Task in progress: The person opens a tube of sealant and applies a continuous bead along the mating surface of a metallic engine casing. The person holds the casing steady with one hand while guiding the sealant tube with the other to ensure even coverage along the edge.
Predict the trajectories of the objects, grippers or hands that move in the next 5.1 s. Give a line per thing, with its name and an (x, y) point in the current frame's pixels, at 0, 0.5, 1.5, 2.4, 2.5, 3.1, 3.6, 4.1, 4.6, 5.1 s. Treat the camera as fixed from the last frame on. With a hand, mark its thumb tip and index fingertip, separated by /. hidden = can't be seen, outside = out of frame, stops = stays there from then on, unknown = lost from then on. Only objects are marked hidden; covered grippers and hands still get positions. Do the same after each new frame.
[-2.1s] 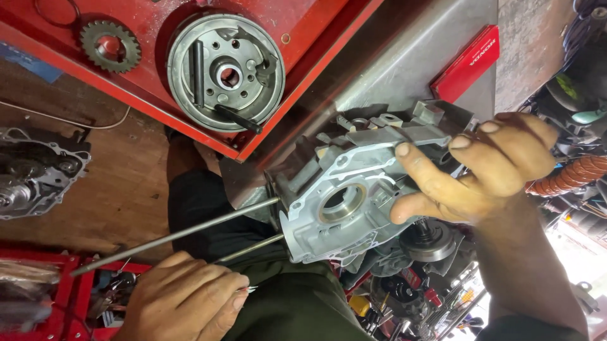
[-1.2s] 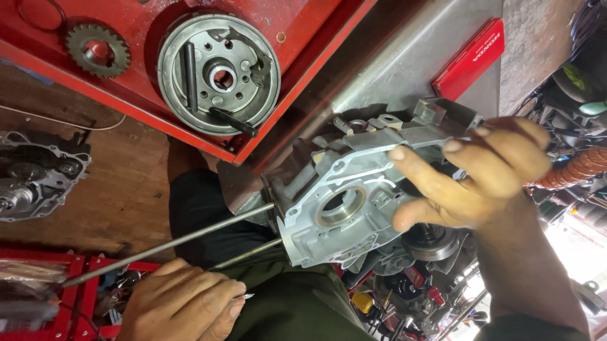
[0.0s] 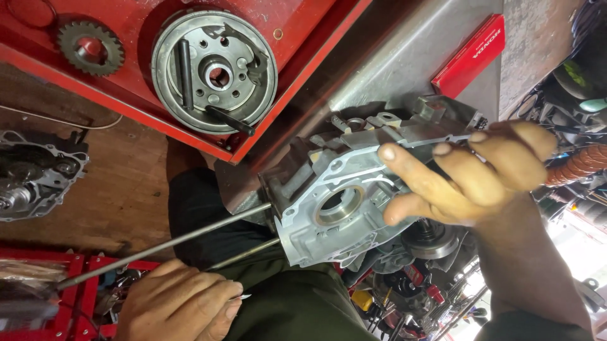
red and white sealant tube: (241, 296) (240, 298) (253, 296) (255, 292) (255, 291) stops
left hand: (240, 294)/(240, 288) (238, 291)/(240, 288) (250, 297)/(250, 291) (250, 289)/(249, 291) stops
right hand: (383, 224)/(394, 153) (400, 248)/(402, 151) (403, 252)/(422, 172) (398, 263)/(417, 173) (400, 247)/(412, 153) (396, 226)/(418, 143) (394, 243)/(416, 145) (395, 255)/(404, 147) (394, 233)/(406, 143) (404, 220)/(424, 145)

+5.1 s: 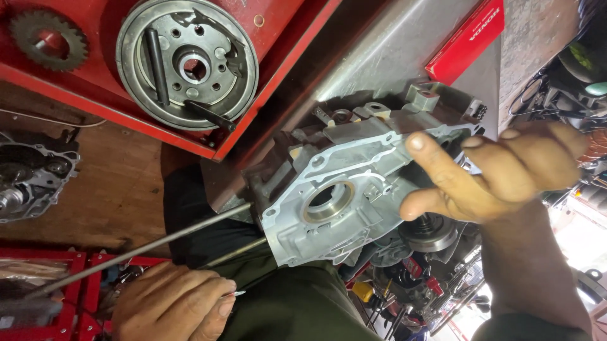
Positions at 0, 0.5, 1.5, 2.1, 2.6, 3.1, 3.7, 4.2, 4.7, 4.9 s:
red and white sealant tube: (235, 294) (237, 292) outside outside outside outside (220, 308) (221, 301) (213, 303) (215, 328)
left hand: (231, 291)/(231, 286) (235, 292)/(233, 285) outside outside outside outside (209, 309)/(212, 300) (212, 301)/(212, 292) (207, 297)/(208, 283) (210, 315)/(216, 305)
right hand: (396, 218)/(416, 138) (401, 209)/(420, 135) outside/(377, 322) (403, 183)/(402, 158) (420, 198)/(401, 147) (412, 230)/(450, 145) (396, 211)/(414, 126) (420, 161)/(426, 133) (395, 195)/(408, 137) (410, 205)/(417, 188)

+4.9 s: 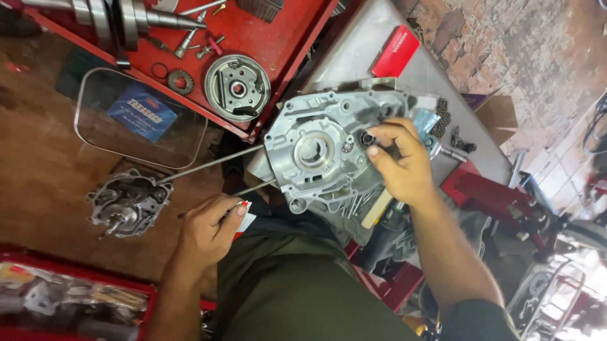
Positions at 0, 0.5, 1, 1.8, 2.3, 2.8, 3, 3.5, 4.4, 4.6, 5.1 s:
red and white sealant tube: (243, 219) (298, 263) (367, 290) outside outside (482, 340) (477, 333) outside (322, 244) (305, 235) (363, 281)
left hand: (240, 205)/(244, 206) (301, 248)/(302, 248) (370, 281)/(365, 278) outside/(507, 327) (490, 340)/(506, 317) (477, 336)/(499, 313) (476, 330)/(488, 309) (482, 339)/(486, 321) (330, 245)/(323, 218) (310, 239)/(304, 211) (371, 267)/(365, 262)
right hand: (372, 148)/(371, 133) (435, 268)/(443, 246) outside/(452, 315) outside/(480, 323) (476, 333)/(485, 314) (472, 334)/(482, 314) (469, 340)/(478, 320) (455, 327)/(486, 303) (404, 265)/(435, 248) (404, 261)/(436, 242) (379, 283)/(406, 243)

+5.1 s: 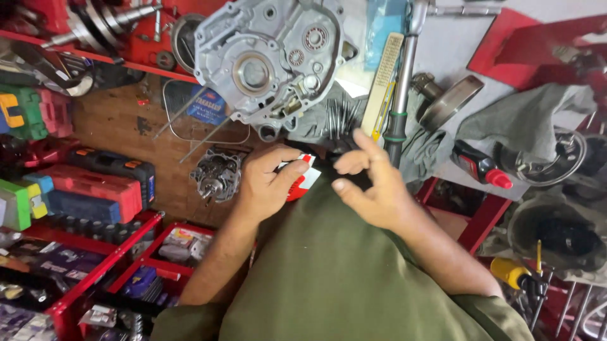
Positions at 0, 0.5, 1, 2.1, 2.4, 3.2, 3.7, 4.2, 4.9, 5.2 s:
red and white sealant tube: (303, 178) (288, 178) (260, 155) (207, 143) (232, 165) (233, 167) (248, 183) (251, 189) stops
left hand: (306, 162)/(304, 159) (289, 161)/(293, 162) (254, 148)/(256, 165) (203, 138)/(211, 144) (225, 161)/(233, 162) (228, 163)/(233, 165) (234, 191)/(248, 182) (239, 197)/(252, 188) (245, 202)/(258, 197) (242, 197)/(257, 196)
right hand: (338, 183)/(359, 133) (316, 175)/(318, 140) (300, 178)/(286, 148) (274, 38)/outside (270, 36)/outside (271, 29)/outside (280, 29)/outside (283, 27)/outside (286, 34)/outside (292, 43)/outside

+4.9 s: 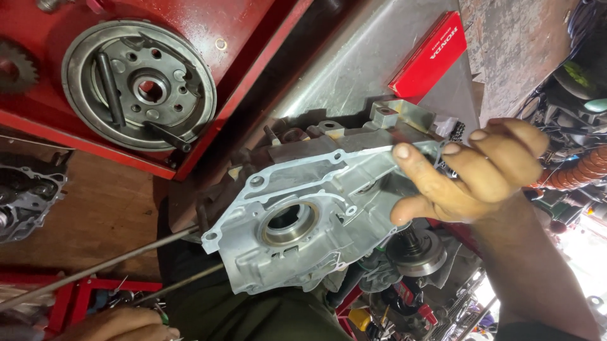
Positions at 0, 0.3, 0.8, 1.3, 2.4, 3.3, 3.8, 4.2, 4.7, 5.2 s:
red and white sealant tube: (183, 339) (182, 340) (182, 340) outside (203, 320) (199, 321) stops
left hand: outside/(183, 337) outside/(182, 338) outside/(176, 330) outside/(201, 332) (196, 316)/(198, 314) (189, 327)/(195, 307) (187, 331)/(195, 311) (182, 337)/(196, 312) outside/(191, 314) outside/(193, 313)
right hand: (390, 228)/(400, 150) (388, 237)/(396, 153) (388, 226)/(399, 154) (389, 262)/(424, 215) (388, 231)/(407, 148) (392, 209)/(403, 143) (387, 209)/(407, 138) (391, 228)/(413, 146) (401, 242)/(410, 152) (398, 219)/(425, 143)

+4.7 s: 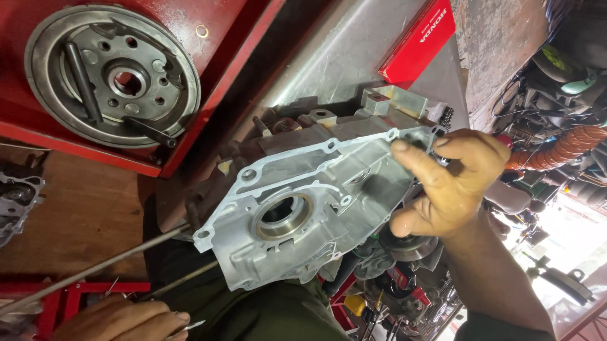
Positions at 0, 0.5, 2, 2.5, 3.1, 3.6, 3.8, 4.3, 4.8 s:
red and white sealant tube: (192, 326) (191, 325) (187, 328) (188, 327) (185, 323) (190, 327) outside (278, 340) (192, 321)
left hand: outside/(187, 317) outside/(189, 317) outside/(184, 323) outside/(184, 325) (172, 334)/(180, 316) (178, 322)/(184, 315) outside/(229, 340) (277, 337)/outside (185, 303)/(186, 306)
right hand: (398, 235)/(403, 143) (394, 211)/(418, 134) (401, 199)/(416, 130) (393, 223)/(404, 137) (404, 203)/(424, 123) (407, 195)/(435, 130) outside/(357, 250) outside/(296, 316) (401, 200)/(418, 122)

